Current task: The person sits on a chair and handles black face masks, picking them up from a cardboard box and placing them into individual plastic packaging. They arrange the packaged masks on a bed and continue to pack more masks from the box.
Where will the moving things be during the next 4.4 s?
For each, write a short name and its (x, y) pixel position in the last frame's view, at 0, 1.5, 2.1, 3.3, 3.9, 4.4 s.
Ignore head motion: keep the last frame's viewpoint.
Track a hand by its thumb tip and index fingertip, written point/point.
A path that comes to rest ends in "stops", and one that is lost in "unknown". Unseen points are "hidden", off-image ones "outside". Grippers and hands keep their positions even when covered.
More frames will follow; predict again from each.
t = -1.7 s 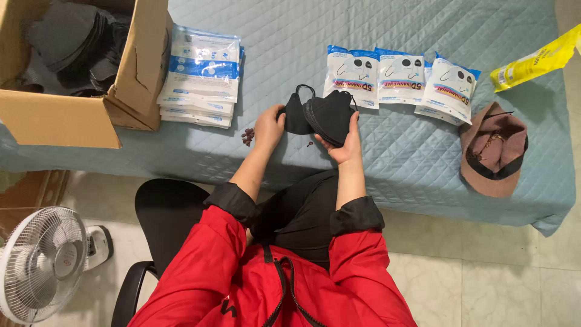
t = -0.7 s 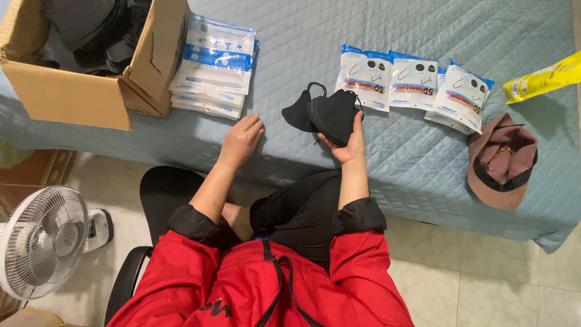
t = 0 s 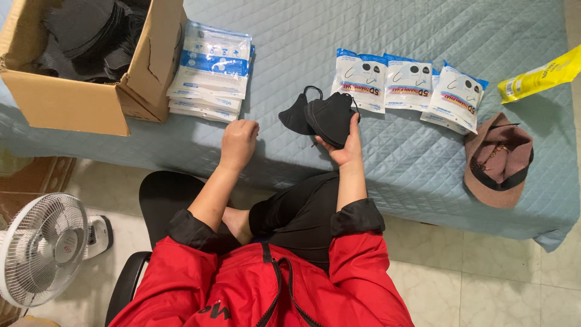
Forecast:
black face mask: hidden hidden (321, 121) (299, 114) stops
left hand: (255, 129)/(256, 129) (311, 131)/(304, 110) (304, 123)/(300, 117) (282, 112)/(285, 106) stops
right hand: (357, 107)/(332, 119) (346, 110)/(320, 121) (344, 111)/(322, 120) (350, 112)/(337, 120) (342, 113)/(332, 120) (347, 113)/(334, 117)

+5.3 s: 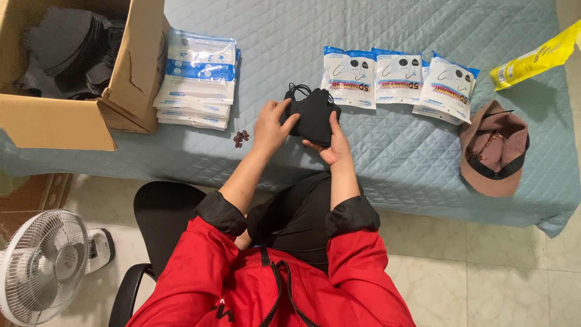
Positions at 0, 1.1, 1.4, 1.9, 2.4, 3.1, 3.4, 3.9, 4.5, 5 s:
stack of black face masks: (315, 117) (314, 119) (316, 118) (333, 116) (347, 114) (334, 115) (328, 115) (325, 114) (317, 116) (321, 117)
black face mask: hidden (310, 118) (312, 114) (310, 102) (296, 110) (282, 107) stops
left hand: (296, 114)/(290, 100) (294, 118)/(292, 109) (289, 111)/(291, 109) (284, 100)/(286, 98) (271, 113)/(272, 111) (274, 114)/(275, 112) (274, 114)/(276, 111) (271, 112)/(271, 110) (278, 108)/(281, 104) (290, 118)/(287, 111)
right hand: (333, 110)/(316, 115) (327, 112)/(315, 118) (332, 110)/(319, 116) (335, 111)/(329, 116) (355, 112)/(349, 118) (342, 112)/(337, 118) (340, 112)/(333, 117) (343, 109)/(330, 115) (329, 112)/(321, 116) (328, 111)/(322, 117)

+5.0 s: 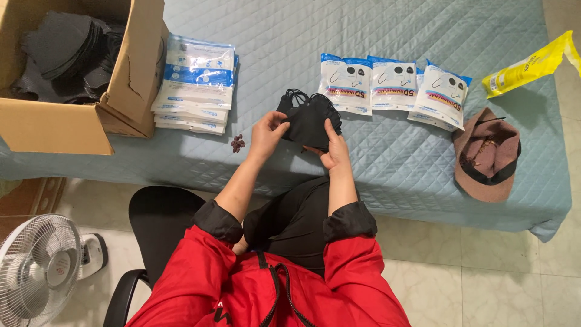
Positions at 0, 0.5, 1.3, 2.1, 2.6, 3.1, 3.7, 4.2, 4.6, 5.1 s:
stack of black face masks: (319, 124) (334, 119) (340, 119) (334, 120) (334, 121) (333, 120) (333, 120) (332, 120) (331, 120) (321, 120)
black face mask: (310, 123) (309, 119) (291, 116) (281, 114) stops
left hand: (288, 124)/(285, 117) (283, 113)/(284, 110) (272, 122)/(273, 116) (272, 122)/(273, 117) (273, 122)/(273, 115) (272, 121)/(271, 115) (271, 120)/(271, 116) (269, 119)/(269, 114) (269, 120)/(269, 115) (271, 118)/(274, 110)
right hand: (326, 118)/(320, 123) (339, 115)/(332, 121) (354, 116)/(343, 123) (348, 116)/(337, 123) (347, 115)/(337, 123) (347, 115)/(336, 123) (347, 116)/(336, 123) (347, 116)/(336, 123) (346, 115)/(335, 123) (337, 114)/(325, 122)

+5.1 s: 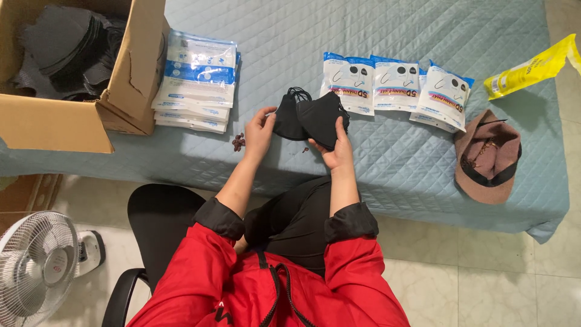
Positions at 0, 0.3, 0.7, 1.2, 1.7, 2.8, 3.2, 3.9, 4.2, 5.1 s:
stack of black face masks: (322, 119) (318, 120) (318, 122) (343, 118) (337, 118) (335, 118) (335, 118) (333, 118) (330, 118) (318, 121)
black face mask: hidden hidden (316, 121) (302, 104) (294, 115) (289, 114) stops
left hand: (272, 116)/(275, 108) (300, 121)/(292, 102) (296, 117)/(293, 112) (276, 106)/(274, 105) (273, 117)/(273, 114) (269, 116)/(271, 114) (270, 116)/(271, 114) (270, 116)/(271, 113) (268, 115)/(267, 110) (292, 115)/(292, 110)
right hand: (339, 113)/(327, 121) (331, 117)/(320, 120) (333, 115)/(322, 122) (353, 116)/(346, 120) (347, 116)/(340, 121) (345, 115)/(339, 121) (345, 116)/(338, 122) (343, 115)/(337, 121) (343, 115)/(334, 120) (327, 117)/(319, 119)

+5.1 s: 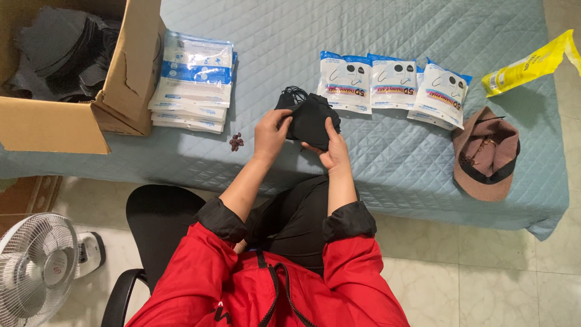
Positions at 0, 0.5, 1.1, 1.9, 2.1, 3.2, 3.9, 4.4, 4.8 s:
stack of black face masks: (317, 121) (332, 117) (338, 117) (333, 118) (333, 118) (331, 118) (330, 117) stops
black face mask: (311, 120) (315, 101) (294, 115) (286, 112) stops
left hand: (291, 115)/(291, 111) (281, 106)/(283, 102) (272, 116)/(272, 110) stops
right hand: (327, 117)/(318, 119) (336, 116)/(331, 118) (350, 115)/(341, 120) (346, 116)/(338, 121) (346, 116)/(339, 121) (345, 115)/(337, 121) (344, 115)/(337, 121) stops

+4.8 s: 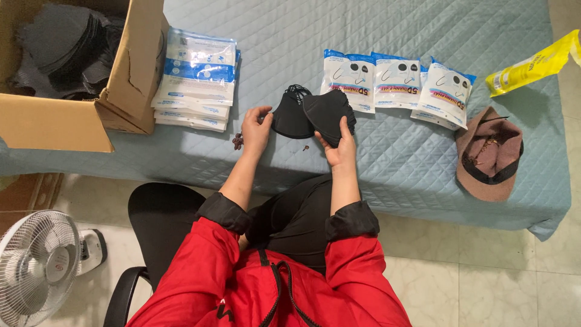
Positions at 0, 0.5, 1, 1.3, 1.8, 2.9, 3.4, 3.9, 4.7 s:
stack of black face masks: (328, 115) (318, 117) (319, 119) (330, 117) (343, 116) (330, 116) (329, 116) (325, 115) (319, 118)
black face mask: hidden hidden (316, 117) (312, 113) (296, 112) (290, 109) stops
left hand: (270, 115)/(269, 108) (295, 114)/(288, 100) (291, 113)/(292, 109) (285, 108)/(287, 105) (271, 112)/(272, 109) (271, 115)/(272, 110) (272, 115)/(273, 110) (267, 113)/(267, 107) (299, 117)/(295, 109)
right hand: (343, 113)/(335, 118) (332, 115)/(324, 118) (333, 116)/(325, 118) (338, 114)/(330, 117) (358, 114)/(347, 121) (347, 112)/(336, 118) (346, 113)/(335, 117) (341, 113)/(332, 116) (332, 115)/(326, 118)

